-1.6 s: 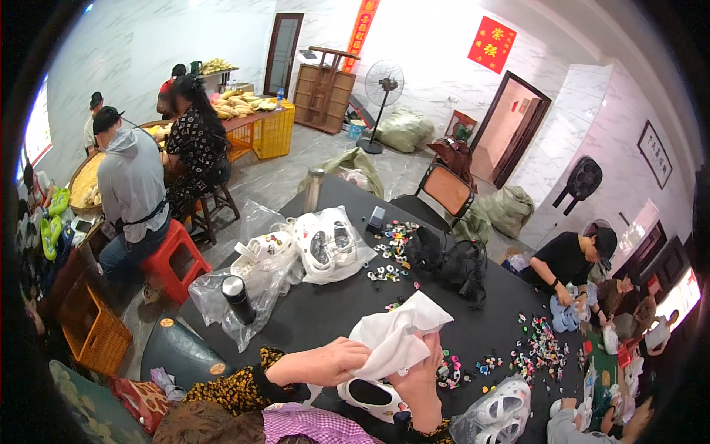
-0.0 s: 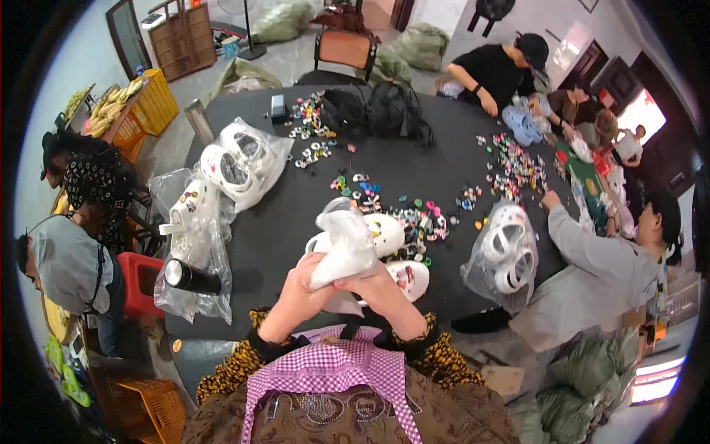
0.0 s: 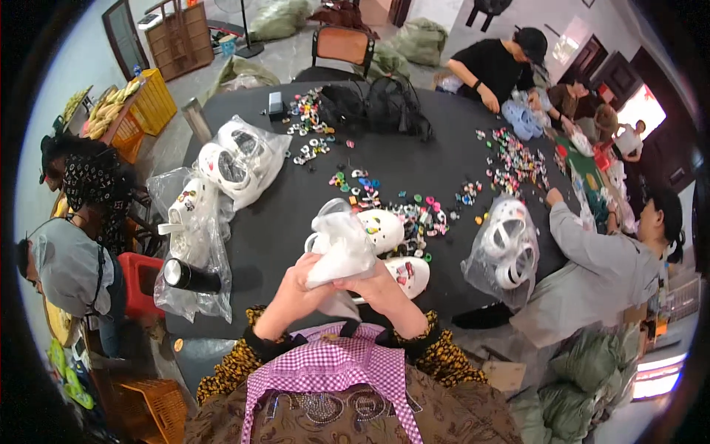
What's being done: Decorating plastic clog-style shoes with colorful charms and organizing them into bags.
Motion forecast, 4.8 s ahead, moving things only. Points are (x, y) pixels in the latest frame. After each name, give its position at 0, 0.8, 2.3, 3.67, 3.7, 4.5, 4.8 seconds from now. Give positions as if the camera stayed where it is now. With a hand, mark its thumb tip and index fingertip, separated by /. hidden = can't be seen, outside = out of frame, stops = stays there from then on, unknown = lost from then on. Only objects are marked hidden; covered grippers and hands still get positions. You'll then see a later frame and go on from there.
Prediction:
translucent plastic bag: (342, 246) (352, 281) (361, 292) (356, 281) (355, 280) (409, 233) (455, 178)
white clog with charms: (372, 232) (372, 232) (372, 232) (356, 238) (357, 237) (416, 197) (480, 164)
white clog with charms: (402, 277) (392, 276) (392, 280) (381, 279) (380, 277) (417, 247) (464, 191)
left hand: (332, 282)/(335, 267) (329, 290)/(338, 279) (366, 286)/(365, 278) (281, 252)/(279, 249) (275, 248)/(274, 244) (231, 204)/(229, 208) (241, 204)/(243, 207)
right hand: (337, 279)/(337, 254) (402, 282)/(405, 268) (404, 293)/(406, 280) (363, 257)/(362, 251) (363, 257)/(363, 253) (426, 212)/(427, 203) (475, 170)/(476, 160)

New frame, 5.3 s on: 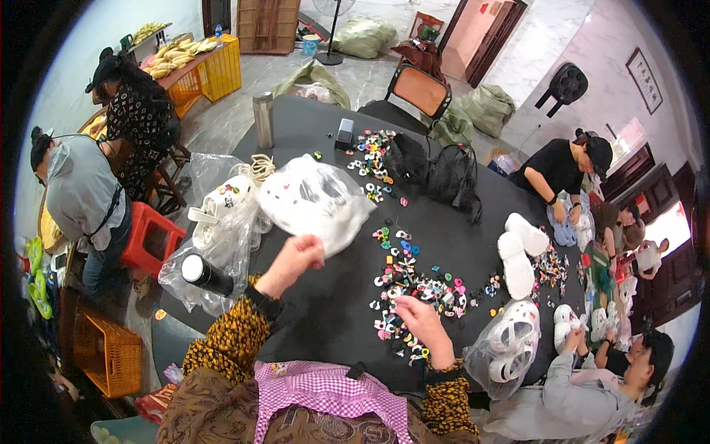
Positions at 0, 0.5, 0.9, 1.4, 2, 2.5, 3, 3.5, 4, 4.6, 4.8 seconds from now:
translucent plastic bag with printed label: (316, 204) (328, 289) (327, 294) (335, 296) (342, 294) (344, 294) (340, 294) (364, 310) (324, 288) (313, 281) (314, 278)
white clog with red bow charm: (330, 191) (341, 267) (343, 271) (343, 271) (343, 271) (343, 265) (348, 269) (357, 279) (386, 293) (441, 294) (424, 285)
white clog with rainbow charm: (300, 209) (308, 294) (309, 293) (309, 293) (309, 293) (306, 288) (314, 293) (341, 328) (369, 336) (398, 315) (381, 307)
left hand: (322, 251)/(323, 253) (311, 349)/(312, 342) (318, 349)/(319, 353) (320, 362)/(320, 361) (286, 299)/(286, 299) (287, 289)/(287, 278) (278, 291)/(277, 279) (296, 262)/(298, 260) (260, 229)/(262, 235) (237, 236)/(229, 228) (299, 293)/(296, 270)
right hand: (399, 309)/(398, 300) (376, 341)/(377, 334) (350, 360)/(347, 359) (353, 345)/(348, 344) (351, 327)/(349, 330) (328, 308)/(338, 291) (348, 298)/(351, 282) (387, 326)/(381, 315) (405, 335)/(403, 323) (427, 338)/(434, 329) (410, 330)/(416, 320)

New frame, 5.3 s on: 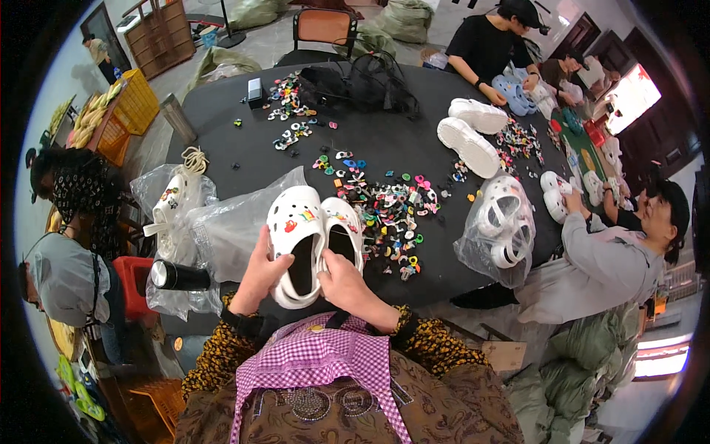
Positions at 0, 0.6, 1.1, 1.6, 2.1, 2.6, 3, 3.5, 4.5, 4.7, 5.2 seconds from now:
white clog with red bow charm: (344, 235) (324, 262) (323, 260) (304, 279) (302, 283) stops
white clog with rainbow charm: (296, 244) (290, 229) (294, 236) stops
small shoe charm: hidden hidden hidden (392, 206) (346, 263) (329, 262) stops
left hand: (290, 255)/(275, 224) (288, 260)/(276, 240) (300, 263)/(293, 253) (283, 270)/(288, 252) (285, 282)/(283, 282) (301, 274)/(306, 282) (306, 273)/(308, 283) (305, 273)/(310, 283) (308, 277)/(314, 285) (309, 276)/(315, 284) (314, 276)/(321, 276)
right hand: (325, 267)/(327, 251) (360, 234)/(357, 230) (392, 208)/(387, 200) (393, 212)/(394, 205) (348, 267)/(347, 260) (333, 267)/(329, 259) (335, 265)/(333, 260) (332, 266)/(333, 264) (333, 281)/(327, 272) (335, 279)/(325, 268) (343, 280)/(329, 266)

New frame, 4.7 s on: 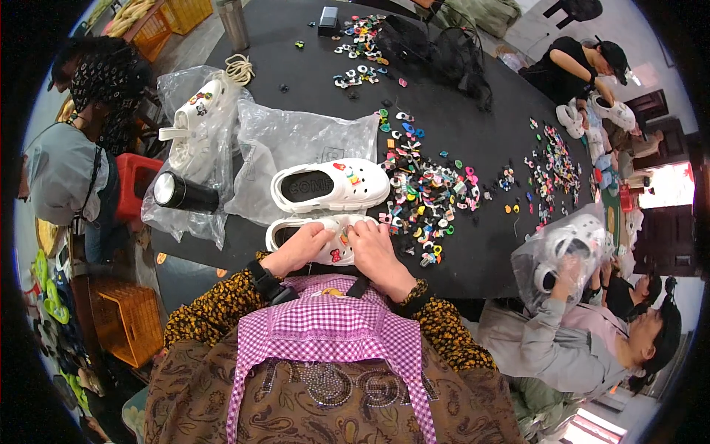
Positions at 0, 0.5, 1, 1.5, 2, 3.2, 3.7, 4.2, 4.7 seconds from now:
small shoe charm: hidden hidden hidden hidden hidden hidden (406, 225) (406, 224) (377, 180)
left hand: (333, 232)/(335, 242) (340, 235)/(344, 236) (337, 234)/(345, 236) (337, 237)/(342, 243) (331, 241)/(323, 243) (340, 195)/(338, 195) (341, 196)/(338, 194) (342, 198)/(339, 199) (345, 200)/(342, 204)
right hand: (357, 243)/(351, 228) (367, 249)/(358, 229) (368, 250)/(359, 242) (357, 251)/(352, 244) (386, 247)/(377, 243) (391, 232)/(391, 222) (405, 229)/(406, 222) (406, 226)/(407, 221) (384, 184)/(384, 180)

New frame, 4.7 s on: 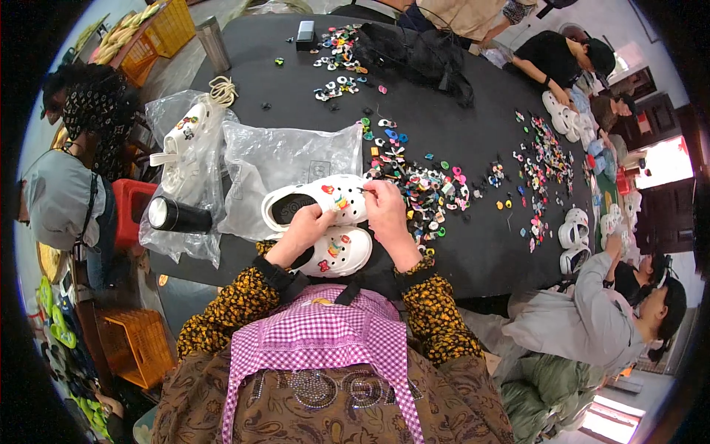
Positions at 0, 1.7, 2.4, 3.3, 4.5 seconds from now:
translucent plastic bag with printed label: (286, 164) (286, 164) (286, 164) (286, 164) (281, 189)
white clog with red bow charm: (331, 253) (331, 253) (331, 253) (310, 255) (343, 290)
white clog with rainbow charm: (322, 203) (322, 205) (319, 205) (320, 202) (365, 218)
small shoe charm: (362, 189) (350, 194) (348, 189) (348, 185) hidden
left hand: (333, 211)/(330, 216) (331, 215)/(327, 219) (330, 209)/(328, 211) (245, 211)/(228, 195) (259, 238)/(288, 234)
right hand: (369, 192)/(369, 189) (362, 213)/(352, 201) (362, 207)/(351, 192) (310, 229)/(310, 222) (369, 193)/(384, 147)

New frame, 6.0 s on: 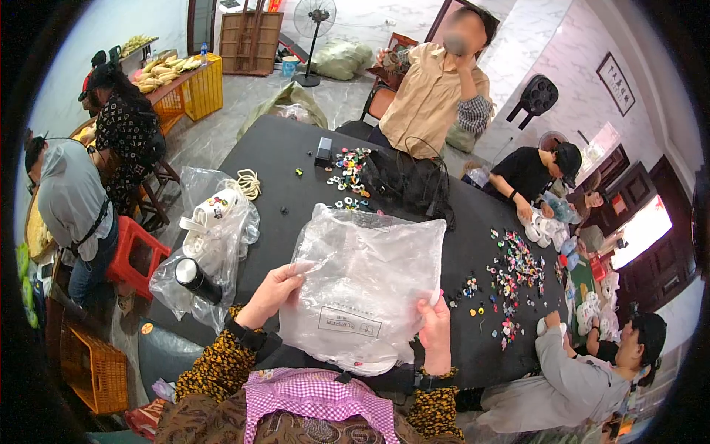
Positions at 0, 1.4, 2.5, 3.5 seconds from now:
translucent plastic bag with printed label: (364, 286) (343, 303) (348, 276) (366, 295)
left hand: (302, 279)/(312, 269) (296, 286)/(305, 283) (345, 316)/(339, 287) (347, 334)/(359, 313)
right hand: (421, 302)/(421, 291) (403, 309)/(410, 281) (361, 301)/(351, 278) (364, 303)/(370, 292)

